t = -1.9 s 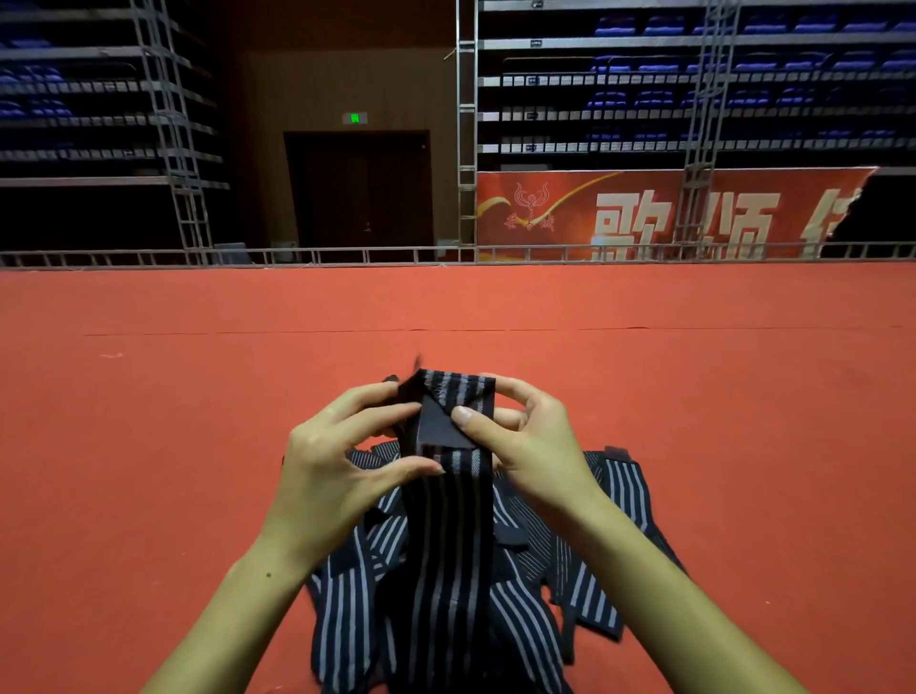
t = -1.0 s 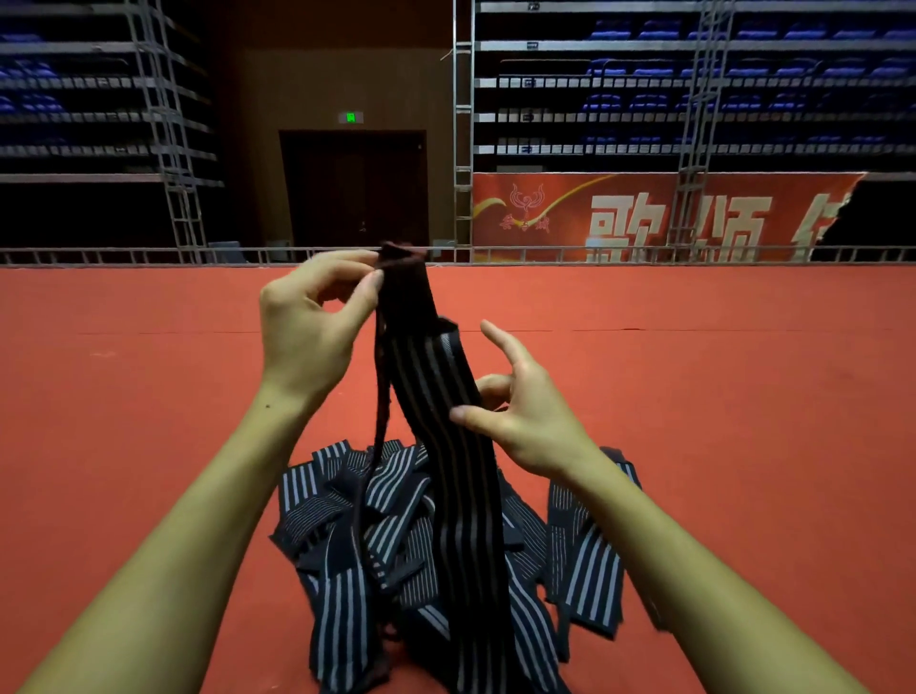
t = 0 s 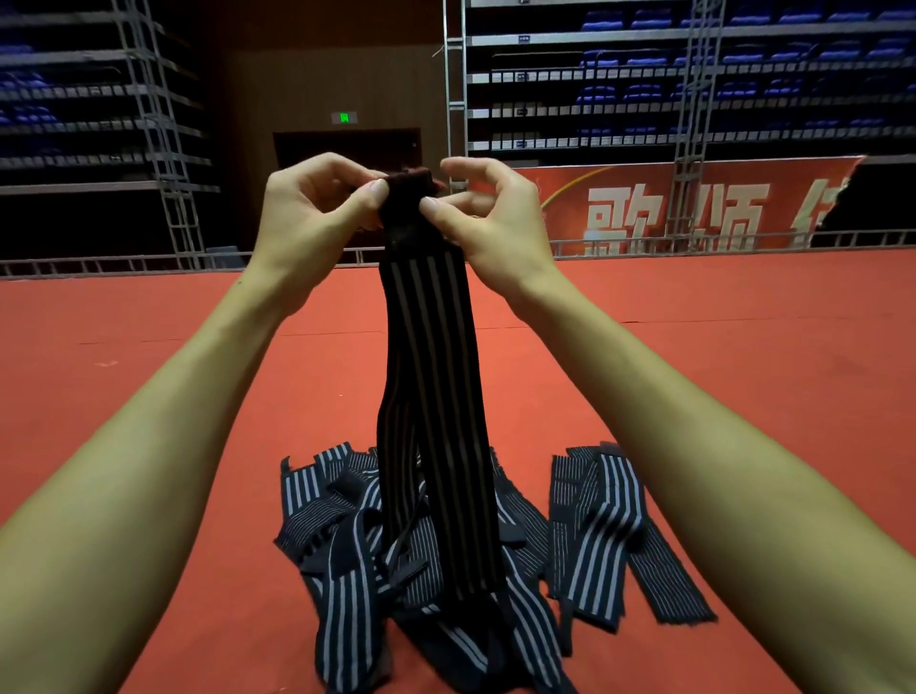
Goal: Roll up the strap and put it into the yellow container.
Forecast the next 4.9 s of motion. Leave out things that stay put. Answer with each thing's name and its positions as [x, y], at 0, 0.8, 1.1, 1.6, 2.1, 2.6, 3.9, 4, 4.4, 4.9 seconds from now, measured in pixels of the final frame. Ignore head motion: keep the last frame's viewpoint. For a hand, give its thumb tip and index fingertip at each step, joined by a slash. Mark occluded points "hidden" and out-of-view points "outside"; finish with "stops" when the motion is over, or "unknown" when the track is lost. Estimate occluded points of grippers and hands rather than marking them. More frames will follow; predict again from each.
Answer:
black strap with grey stripes: [441, 401] [440, 399] [435, 410] [444, 406] [434, 422] [433, 452] outside outside outside outside
left hand: [382, 188]/[379, 192] [408, 258]/[392, 200] [390, 248]/[388, 226] [404, 262]/[418, 254] [428, 298]/[425, 268] [422, 299]/[420, 262] [454, 497]/[447, 428] [429, 492]/[440, 440] [456, 527]/[457, 482] [450, 545]/[471, 458]
right hand: [428, 211]/[450, 174] [445, 251]/[473, 211] [449, 253]/[473, 222] [464, 227]/[488, 203] [457, 270]/[493, 216] [455, 288]/[450, 250] [495, 463]/[479, 414] [500, 478]/[487, 427] [587, 503]/[497, 479] [505, 500]/[501, 459]

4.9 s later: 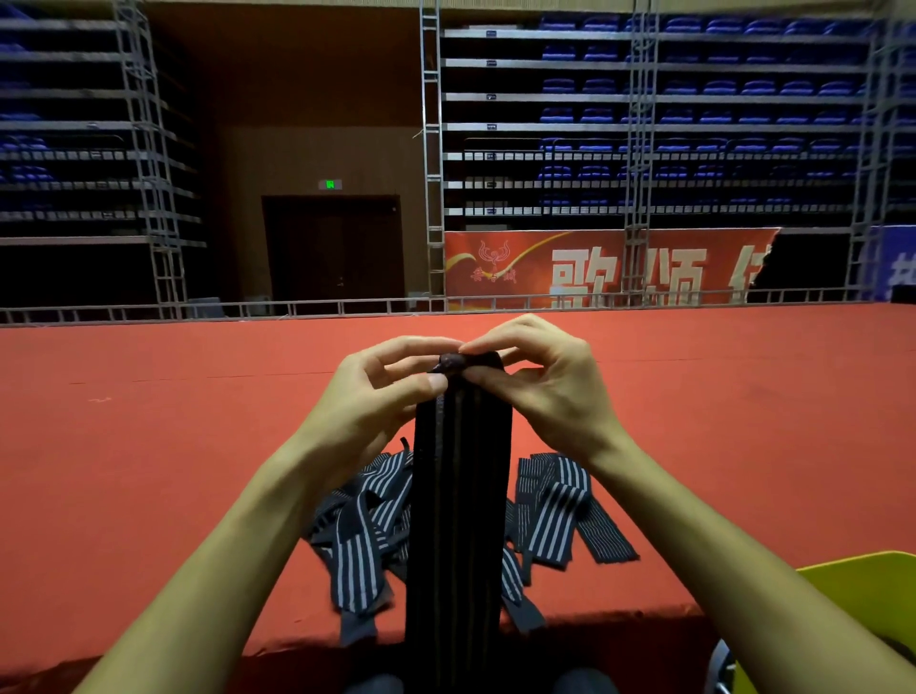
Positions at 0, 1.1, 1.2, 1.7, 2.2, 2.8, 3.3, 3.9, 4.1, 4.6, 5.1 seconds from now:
black strap with grey stripes: [459, 508] [458, 514] [467, 517] [464, 514] [462, 513] [455, 520] [478, 518] [478, 520] [471, 520] [466, 516] [468, 501]
left hand: [447, 384]/[456, 353] [455, 395]/[456, 368] [463, 400]/[460, 371] [468, 418]/[442, 385] [453, 409]/[431, 365] [457, 387]/[466, 378] [462, 426]/[466, 401] [459, 425]/[460, 376] [454, 427]/[456, 383] [452, 425]/[457, 384] [443, 435]/[463, 392]
right hand: [472, 372]/[470, 350] [479, 403]/[481, 370] [486, 396]/[484, 370] [488, 419]/[488, 380] [483, 399]/[482, 365] [493, 398]/[490, 383] [493, 404]/[489, 369] [488, 425]/[487, 386] [488, 427]/[486, 385] [487, 405]/[476, 386] [483, 400]/[494, 359]

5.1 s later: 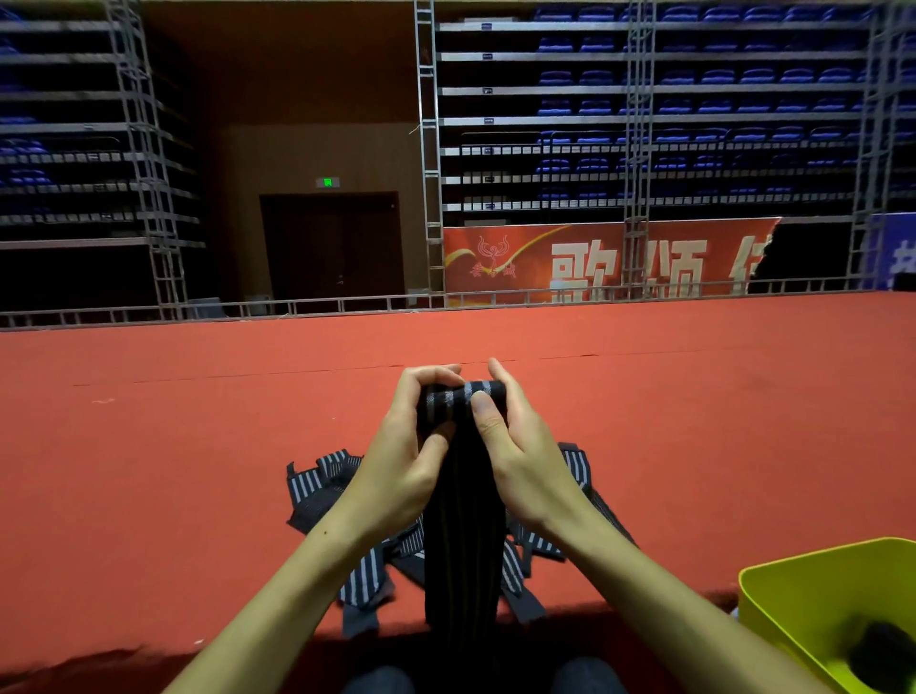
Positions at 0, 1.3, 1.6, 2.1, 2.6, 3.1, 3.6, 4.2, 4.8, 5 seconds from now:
black strap with grey stripes: [464, 494] [461, 491] [469, 498] [452, 487] [475, 481] [479, 476] [473, 472] [480, 463] [481, 472] [468, 465]
left hand: [438, 429]/[457, 386] [454, 429]/[448, 395] [457, 427]/[443, 374] [448, 424]/[440, 390] [446, 438]/[438, 406] [462, 430]/[437, 353] [453, 438]/[441, 367] [459, 425]/[458, 380] [457, 438]/[456, 393] [452, 408]/[456, 388]
right hand: [477, 394]/[488, 354] [486, 409]/[487, 360] [496, 420]/[499, 381] [489, 447]/[492, 413] [483, 427]/[483, 375] [491, 426]/[507, 356] [493, 435]/[497, 374] [504, 447]/[507, 404] [498, 422]/[494, 388] [490, 449]/[492, 407]

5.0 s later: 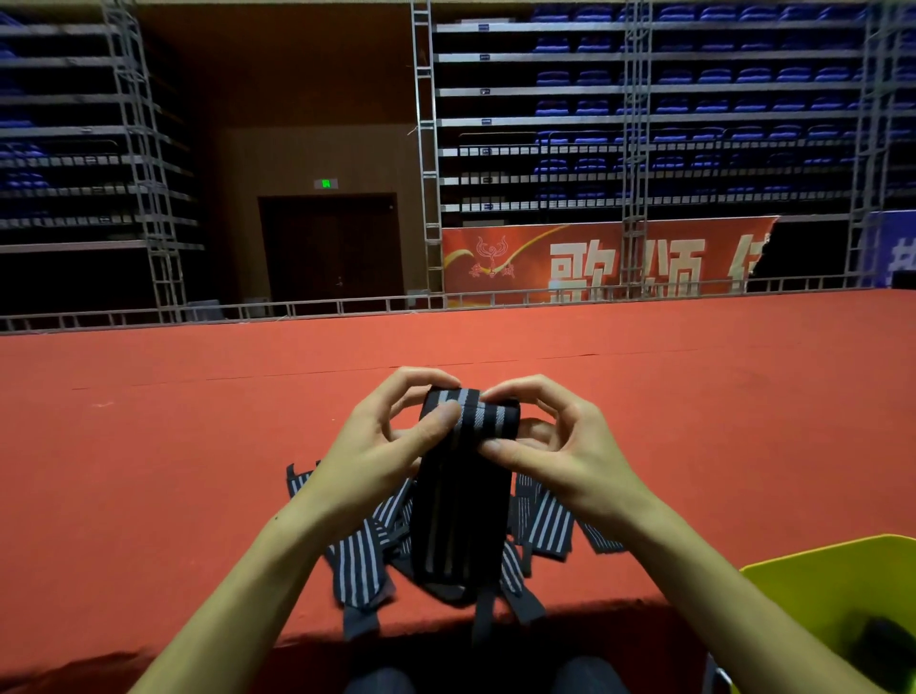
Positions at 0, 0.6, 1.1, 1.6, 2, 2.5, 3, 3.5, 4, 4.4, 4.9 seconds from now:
black strap with grey stripes: [467, 465] [469, 436] [474, 415] [472, 420] [480, 421] [474, 421] [466, 426] [477, 452] [607, 487] [793, 531] [896, 547]
left hand: [450, 408]/[454, 388] [458, 438]/[443, 369] [446, 394]/[448, 373] [447, 407]/[447, 377] [459, 431]/[456, 380] [449, 421]/[449, 377] [455, 465]/[450, 396] [475, 502]/[461, 437] [600, 531]/[574, 459] [771, 569]/[750, 503] [878, 576]/[862, 513]
right hand: [488, 449]/[490, 407] [497, 433]/[499, 373] [504, 443]/[501, 393] [504, 449]/[506, 387] [499, 456]/[496, 384] [496, 465]/[488, 384] [489, 464]/[489, 387] [486, 495]/[490, 396] [614, 519]/[605, 450] [792, 556]/[786, 488] [893, 575]/[897, 517]

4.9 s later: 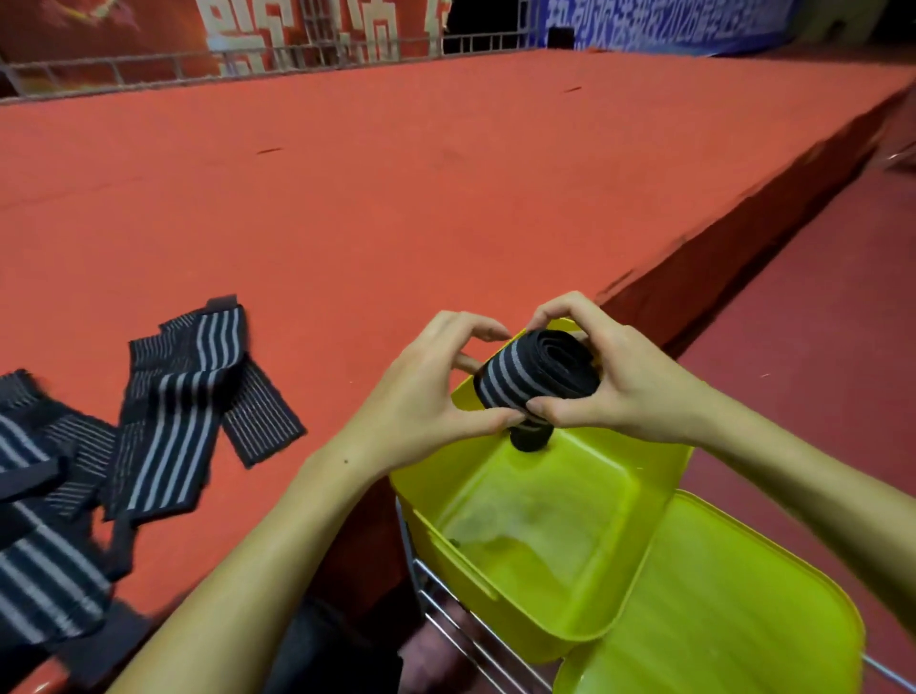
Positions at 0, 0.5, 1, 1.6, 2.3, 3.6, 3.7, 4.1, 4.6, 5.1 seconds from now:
black strap with grey stripes: [535, 372] [518, 432] [505, 443] [512, 444] [514, 441] hidden hidden hidden hidden hidden
black striped strap with thumb loop: [36, 551] [36, 551] [36, 551] [36, 551] [36, 551] [36, 551] [36, 551] [36, 551] outside outside
left hand: [519, 415]/[506, 337] [472, 399]/[458, 341] [438, 414]/[428, 357] [427, 435]/[418, 383] [401, 447]/[393, 390] outside outside outside outside outside
right hand: [532, 407]/[536, 333] [518, 454]/[515, 399] [499, 465]/[505, 413] [512, 463]/[520, 409] [496, 426]/[527, 371] outside outside outside outside outside

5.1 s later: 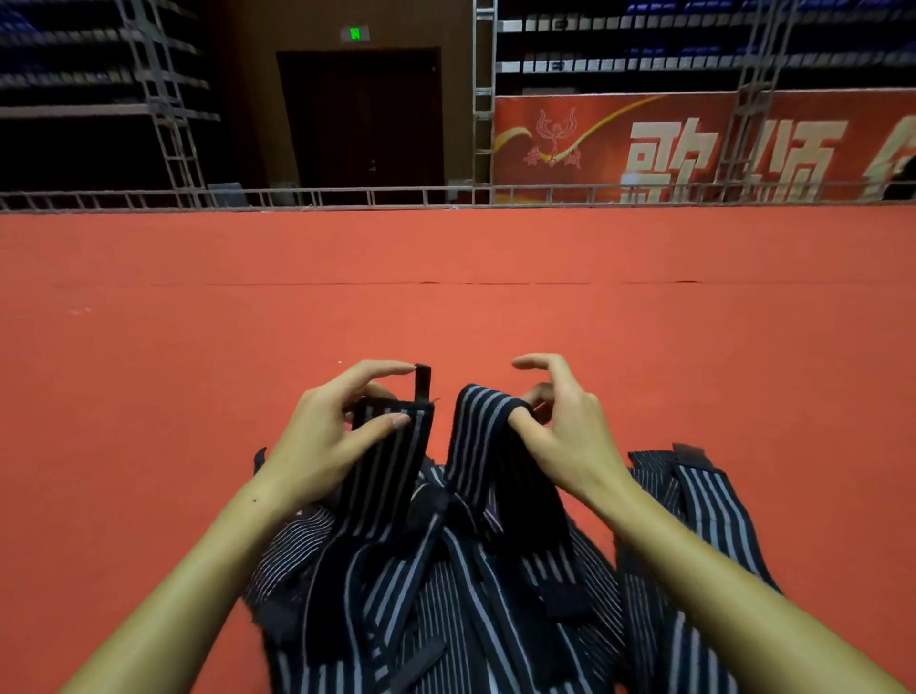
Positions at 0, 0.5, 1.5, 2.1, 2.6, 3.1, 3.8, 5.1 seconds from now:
left hand: [405, 419]/[412, 371] [409, 453]/[399, 425] [374, 433]/[371, 410] [336, 382]/[323, 370] [419, 460]/[386, 436] [391, 452]/[306, 441] [378, 439]/[291, 434] [355, 396]/[338, 405]
right hand: [520, 412]/[515, 368] [572, 354]/[562, 303] [500, 471]/[467, 430] [530, 446]/[516, 413] [528, 463]/[499, 431] [544, 548]/[525, 433] [543, 579]/[538, 427] [550, 513]/[542, 518]

